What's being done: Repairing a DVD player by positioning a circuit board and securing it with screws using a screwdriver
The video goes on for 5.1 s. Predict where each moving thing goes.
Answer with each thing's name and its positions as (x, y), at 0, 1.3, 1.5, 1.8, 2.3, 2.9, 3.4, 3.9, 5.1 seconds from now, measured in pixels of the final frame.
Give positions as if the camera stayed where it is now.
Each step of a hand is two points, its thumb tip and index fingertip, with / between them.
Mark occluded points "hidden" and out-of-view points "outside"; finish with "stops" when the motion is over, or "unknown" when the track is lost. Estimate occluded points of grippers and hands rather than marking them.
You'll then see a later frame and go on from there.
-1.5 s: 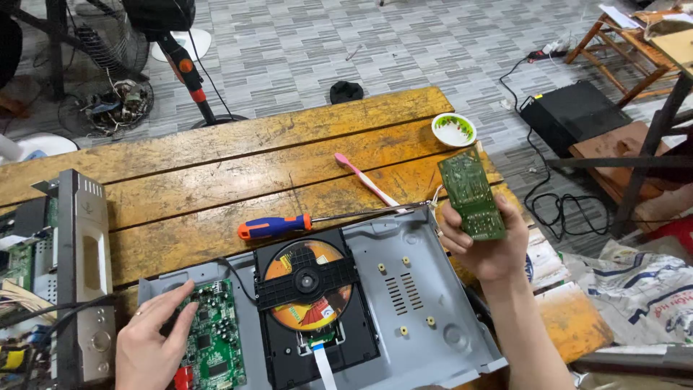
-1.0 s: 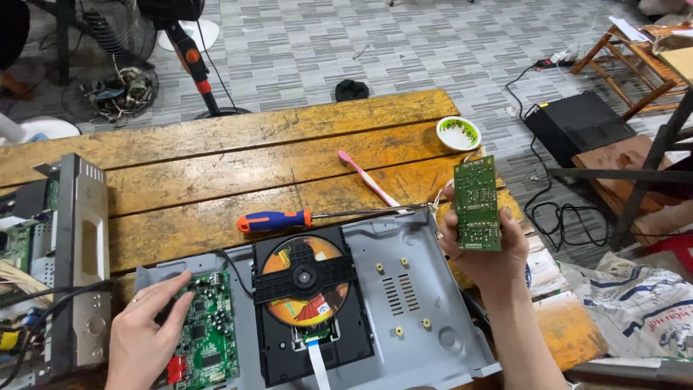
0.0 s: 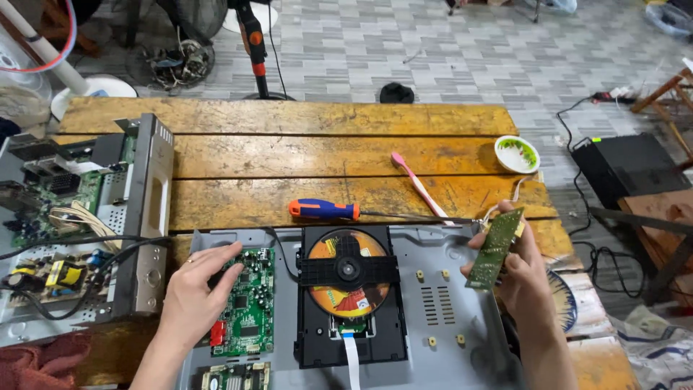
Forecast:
small power supply circuit board: (496, 249) (485, 251) (483, 247) (482, 260) (469, 273) (471, 265) (473, 275) (467, 294) (457, 302)
left hand: (239, 269)/(241, 245) (239, 270)/(242, 246) (241, 271)/(243, 245) (241, 271)/(242, 246) (242, 270)/(244, 245) (241, 265)/(240, 245) (378, 315)/(389, 291) outside outside
right hand: (509, 259)/(501, 207) (500, 257)/(486, 216) (496, 255)/(483, 212) (494, 261)/(479, 216) (470, 275)/(461, 230) (450, 279)/(481, 226) (458, 282)/(478, 235) (453, 296)/(466, 254) (455, 304)/(439, 257)

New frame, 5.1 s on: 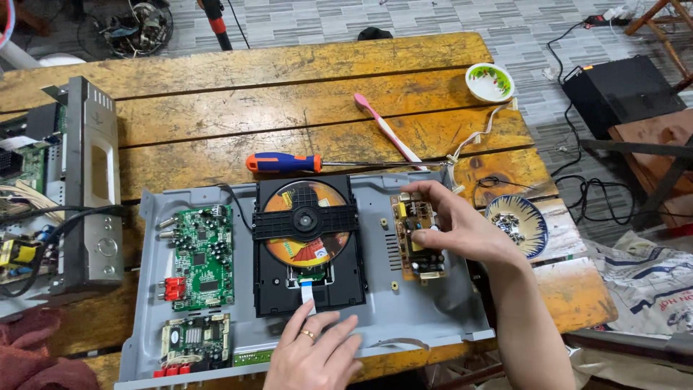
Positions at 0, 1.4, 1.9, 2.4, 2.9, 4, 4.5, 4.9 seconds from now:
small power supply circuit board: (418, 235) (403, 249) stops
left hand: (359, 360)/(356, 342) (411, 355)/(402, 304) (409, 358)/(393, 292) (410, 358)/(395, 291) (390, 322)/(396, 288) (406, 353)/(395, 290) (398, 301)/(397, 290) (398, 305)/(399, 289)
right hand: (414, 236)/(400, 193) (408, 259)/(392, 216) (409, 263)/(393, 215) (410, 260)/(394, 206) (411, 261)/(396, 211) (408, 259)/(391, 211) (408, 259)/(397, 212) (409, 258)/(399, 211)

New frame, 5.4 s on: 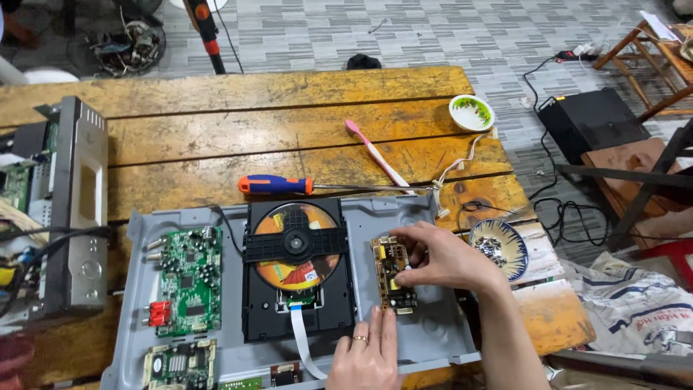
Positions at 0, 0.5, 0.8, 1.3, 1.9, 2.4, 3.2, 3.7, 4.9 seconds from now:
left hand: (389, 343)/(389, 309) (386, 324)/(386, 312) (388, 325)/(387, 312) (387, 323)/(386, 312) (390, 327)/(389, 312) (383, 335)/(385, 310) (383, 342)/(386, 310) (384, 341)/(386, 310) (390, 367)/(385, 310)

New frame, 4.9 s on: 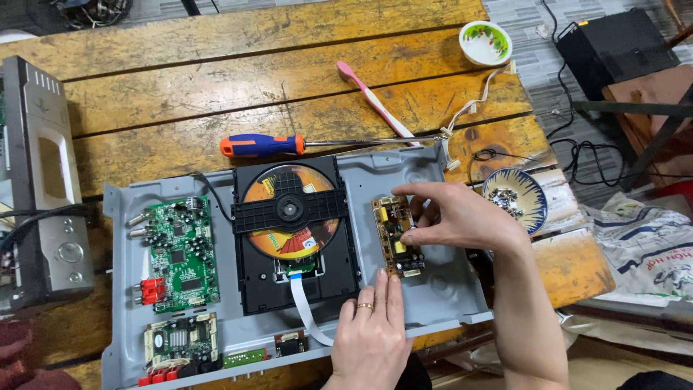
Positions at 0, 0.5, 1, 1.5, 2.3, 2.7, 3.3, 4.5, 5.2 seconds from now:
left hand: (400, 329)/(392, 274) (407, 338)/(393, 274) (404, 340)/(393, 277) (399, 342)/(390, 276) (399, 341)/(391, 271) (427, 334)/(394, 274) (431, 335)/(398, 278) stops
right hand: (403, 242)/(390, 195) (404, 239)/(393, 199) (405, 238)/(392, 196) (502, 187)/(500, 155) (519, 206)/(512, 210) (529, 201)/(519, 203) (527, 203)/(519, 206) (528, 200)/(519, 204) (523, 197)/(512, 200)

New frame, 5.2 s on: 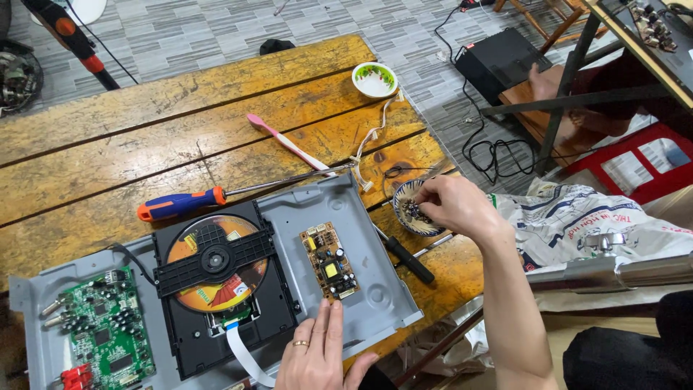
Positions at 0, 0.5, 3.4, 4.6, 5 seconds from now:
left hand: (377, 350)/(336, 303) (378, 350)/(340, 304) (372, 346)/(372, 330) (350, 357)/(336, 325) (345, 357)/(340, 332)
right hand: (425, 204)/(419, 208) (431, 208)/(425, 210) (419, 231)/(412, 229) (405, 259)/(397, 254) (435, 229)/(431, 212)

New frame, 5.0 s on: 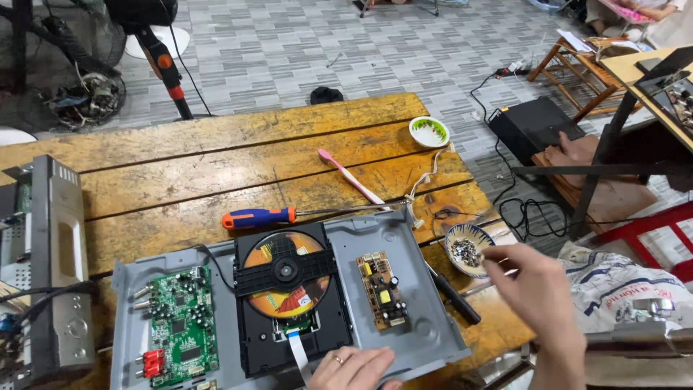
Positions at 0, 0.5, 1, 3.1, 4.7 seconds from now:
blue and orange screwdriver: (306, 213) (306, 213) (306, 213) (306, 213) (516, 275)
left hand: (402, 374)/(394, 352) (405, 380)/(394, 357) (407, 380)/(395, 357) (370, 369)/(374, 370) (330, 341)/(335, 328)
right hand: (487, 267)/(484, 251) (504, 266)/(490, 261) (485, 242)/(478, 240) (387, 379)/(368, 377) (584, 279)/(598, 283)

